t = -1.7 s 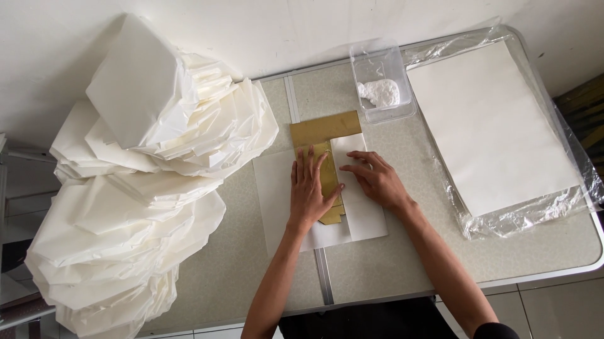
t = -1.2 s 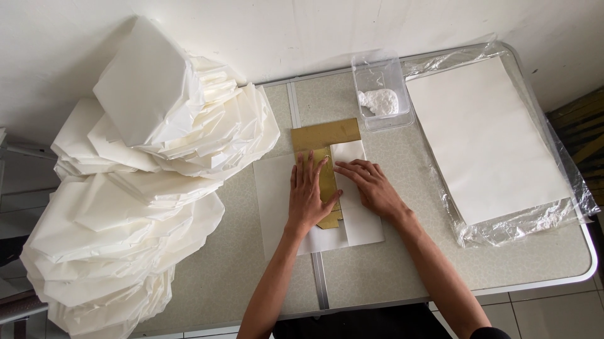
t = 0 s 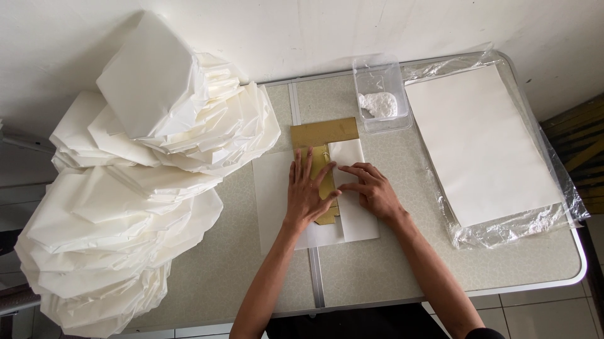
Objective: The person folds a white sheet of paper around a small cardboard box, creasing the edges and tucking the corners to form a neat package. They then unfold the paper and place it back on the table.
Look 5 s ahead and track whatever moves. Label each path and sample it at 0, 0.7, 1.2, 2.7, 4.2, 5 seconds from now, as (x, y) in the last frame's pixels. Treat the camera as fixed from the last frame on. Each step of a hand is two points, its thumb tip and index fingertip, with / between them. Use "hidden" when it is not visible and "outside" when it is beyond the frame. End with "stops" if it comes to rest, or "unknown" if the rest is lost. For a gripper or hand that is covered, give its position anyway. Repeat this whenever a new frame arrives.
white paper sheet: (327, 196) (327, 187) (327, 188) (325, 175) stops
flat gold-brown cardboard box: (325, 161) (317, 148) stops
left hand: (345, 192)/(335, 163) (329, 172)/(333, 153) (328, 171)/(334, 156) (324, 156)/(331, 142) stops
right hand: (360, 178)/(340, 189) (345, 179)/(338, 174) (391, 123)/(397, 107) (350, 172)/(335, 169) (376, 127)/(389, 108) (341, 176)/(336, 169)

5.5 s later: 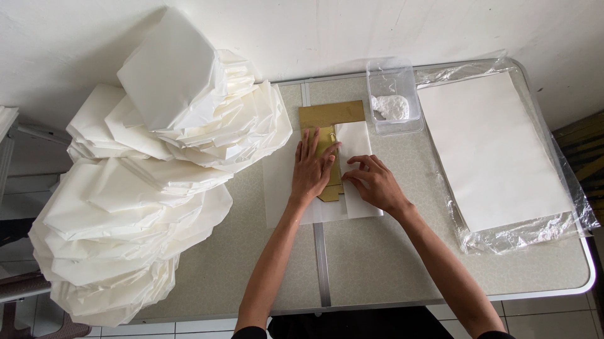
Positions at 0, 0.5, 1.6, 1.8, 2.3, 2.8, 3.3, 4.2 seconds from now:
right hand: (351, 177)/(343, 175) (360, 183)/(340, 180) (361, 185)/(340, 182) (366, 193)/(345, 188) (351, 180)/(347, 149) (344, 192)/(341, 162) (356, 223)/(344, 192) (390, 123)/(397, 112)

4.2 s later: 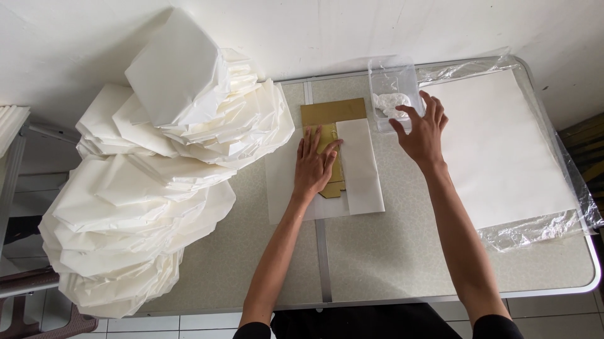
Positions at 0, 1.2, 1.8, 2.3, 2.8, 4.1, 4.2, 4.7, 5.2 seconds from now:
white paper sheet: (336, 171) (335, 159) stops
flat gold-brown cardboard box: (333, 139) (332, 127) stops
left hand: (336, 152)/(344, 141) (335, 139)/(341, 128) stops
right hand: (391, 120)/(399, 109) (356, 189)/(349, 185) (350, 213)/(348, 198) (349, 207)/(346, 193) (354, 199)/(351, 194) (344, 195)/(341, 168) (348, 201)/(344, 176) (355, 230)/(350, 207) (353, 221)/(348, 200)

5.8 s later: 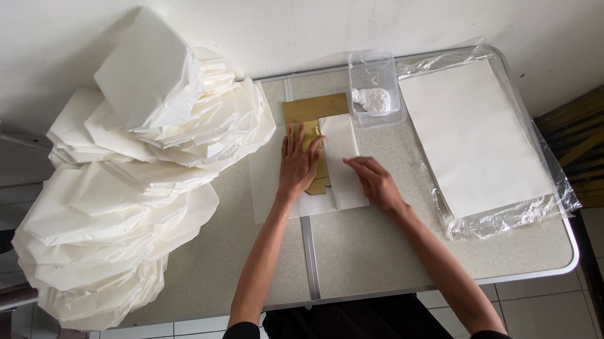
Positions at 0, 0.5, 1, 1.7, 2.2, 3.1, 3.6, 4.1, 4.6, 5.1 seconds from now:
flat gold-brown cardboard box: (318, 135) (317, 137) (316, 139) (316, 139) (313, 140) (312, 113) stops
left hand: (320, 150)/(326, 136) (314, 149)/(308, 134) (291, 184)/(262, 170) (317, 188)/(302, 156) (309, 177)/(267, 156) (331, 179)/(321, 148) (332, 179)/(320, 148) (325, 172)/(322, 143) (321, 160)/(317, 134) (321, 156)/(318, 132)
right hand: (355, 171)/(345, 163) (335, 166)/(331, 141) (334, 168)/(329, 147) (337, 168)/(330, 147) (332, 169)/(321, 153) (332, 166)/(323, 152) (332, 167)/(323, 153) (336, 163)/(329, 149) (332, 158)/(324, 149) (331, 157)/(323, 140)

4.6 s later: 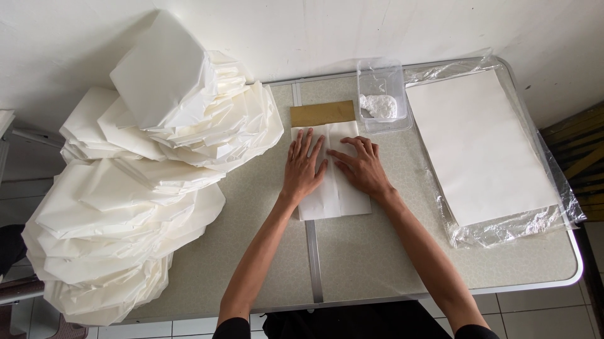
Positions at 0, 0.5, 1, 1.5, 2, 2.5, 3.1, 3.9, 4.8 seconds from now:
left hand: (327, 163)/(323, 137) (328, 159)/(325, 135) (302, 127)/(305, 124) (294, 121)/(301, 116) (325, 133)/(317, 119) (328, 136)/(324, 116) (325, 137)/(323, 116) (330, 177)/(324, 154) (330, 183)/(330, 159)
right hand: (338, 161)/(330, 152) (337, 160)/(329, 143) (339, 160)/(339, 132) (328, 170)/(337, 133) (332, 165)/(336, 133) (334, 164)/(338, 134) (332, 164)/(339, 133) (338, 168)/(337, 141) (337, 182)/(337, 157)

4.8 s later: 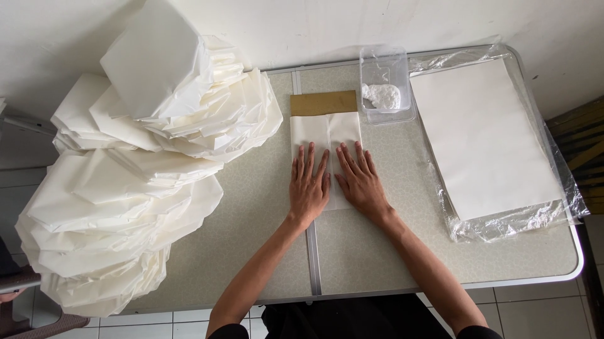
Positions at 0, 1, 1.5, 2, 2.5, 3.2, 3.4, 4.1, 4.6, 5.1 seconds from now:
left hand: (329, 176)/(329, 151) (326, 123)/(321, 110) (323, 117)/(316, 115) (320, 113)/(315, 115) (325, 128)/(324, 108) (325, 131)/(324, 112) (331, 148)/(332, 127) (327, 150)/(327, 127) (333, 203)/(328, 156) (334, 200)/(328, 156)
right hand: (335, 174)/(336, 149) (337, 174)/(339, 146) (337, 174)/(340, 147) (337, 175)/(339, 146) (337, 173)/(339, 146) (337, 174)/(340, 146) (336, 172)/(340, 144) (327, 158)/(331, 131) stops

